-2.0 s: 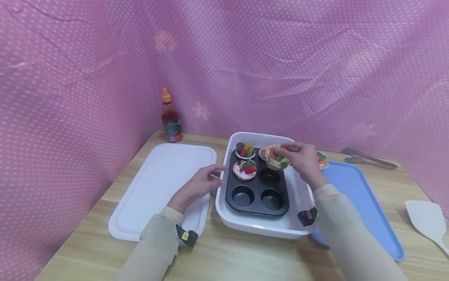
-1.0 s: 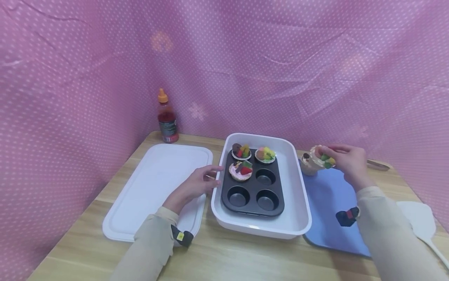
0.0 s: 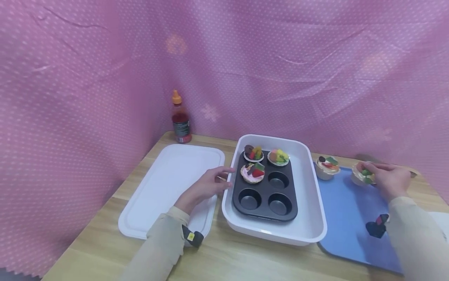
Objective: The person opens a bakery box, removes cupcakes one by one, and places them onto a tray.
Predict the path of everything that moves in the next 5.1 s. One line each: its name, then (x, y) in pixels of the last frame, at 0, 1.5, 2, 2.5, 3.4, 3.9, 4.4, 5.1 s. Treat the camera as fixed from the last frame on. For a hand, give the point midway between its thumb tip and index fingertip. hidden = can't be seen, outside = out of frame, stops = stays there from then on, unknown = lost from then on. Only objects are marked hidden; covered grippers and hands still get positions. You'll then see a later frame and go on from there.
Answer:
right hand: (361, 164) (368, 167) (384, 154) (360, 140) (289, 137) (266, 143) (259, 149) (253, 158)

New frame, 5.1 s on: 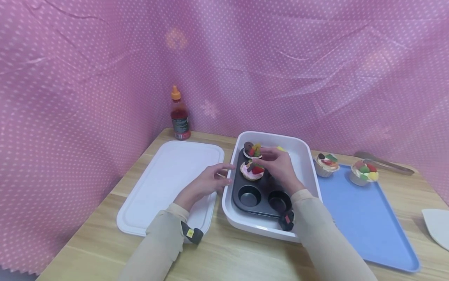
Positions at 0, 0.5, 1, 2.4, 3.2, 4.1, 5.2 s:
right hand: (253, 155) (249, 161) (249, 164) (248, 164) (250, 162) (252, 161) (255, 157)

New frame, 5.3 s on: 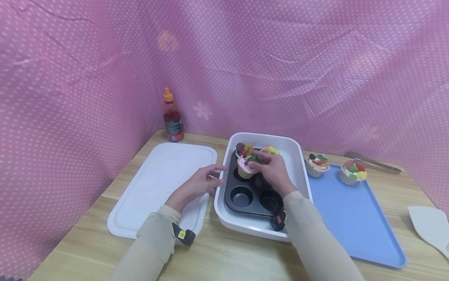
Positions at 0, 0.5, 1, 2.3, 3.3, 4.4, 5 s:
pink frosted strawberry cupcake: (248, 166) (253, 161) (260, 158) (272, 150) (309, 154) (329, 173) (325, 183)
right hand: (248, 157) (253, 153) (261, 149) (276, 143) (312, 146) (331, 165) (324, 174)

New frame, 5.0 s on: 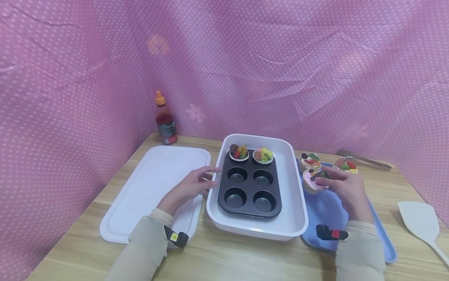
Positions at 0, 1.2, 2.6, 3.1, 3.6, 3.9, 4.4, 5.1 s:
right hand: (315, 173) (313, 179) (305, 153) (281, 141) (267, 139) (263, 140) (260, 145) (260, 148)

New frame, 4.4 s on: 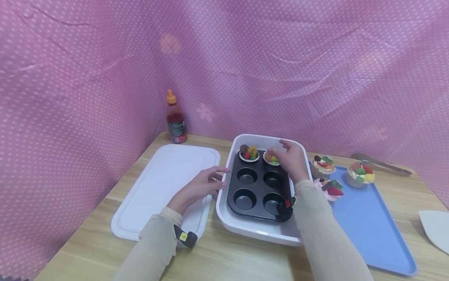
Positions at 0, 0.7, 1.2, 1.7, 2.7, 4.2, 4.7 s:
right hand: (271, 146) (271, 149) (270, 151) (269, 152) (267, 153) stops

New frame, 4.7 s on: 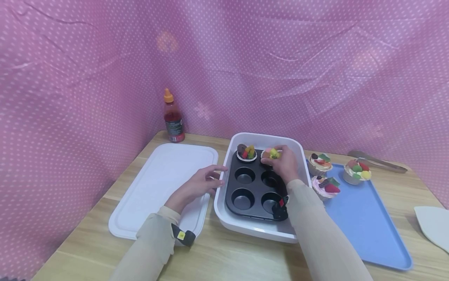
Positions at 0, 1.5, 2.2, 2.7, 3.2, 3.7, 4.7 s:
brown cupcake with yellow fruit and kiwi: (272, 156) (275, 152) (281, 154) (284, 155) (290, 151) (335, 157) (370, 179)
right hand: (266, 154) (270, 150) (276, 152) (279, 152) (286, 149) (328, 152) (368, 170)

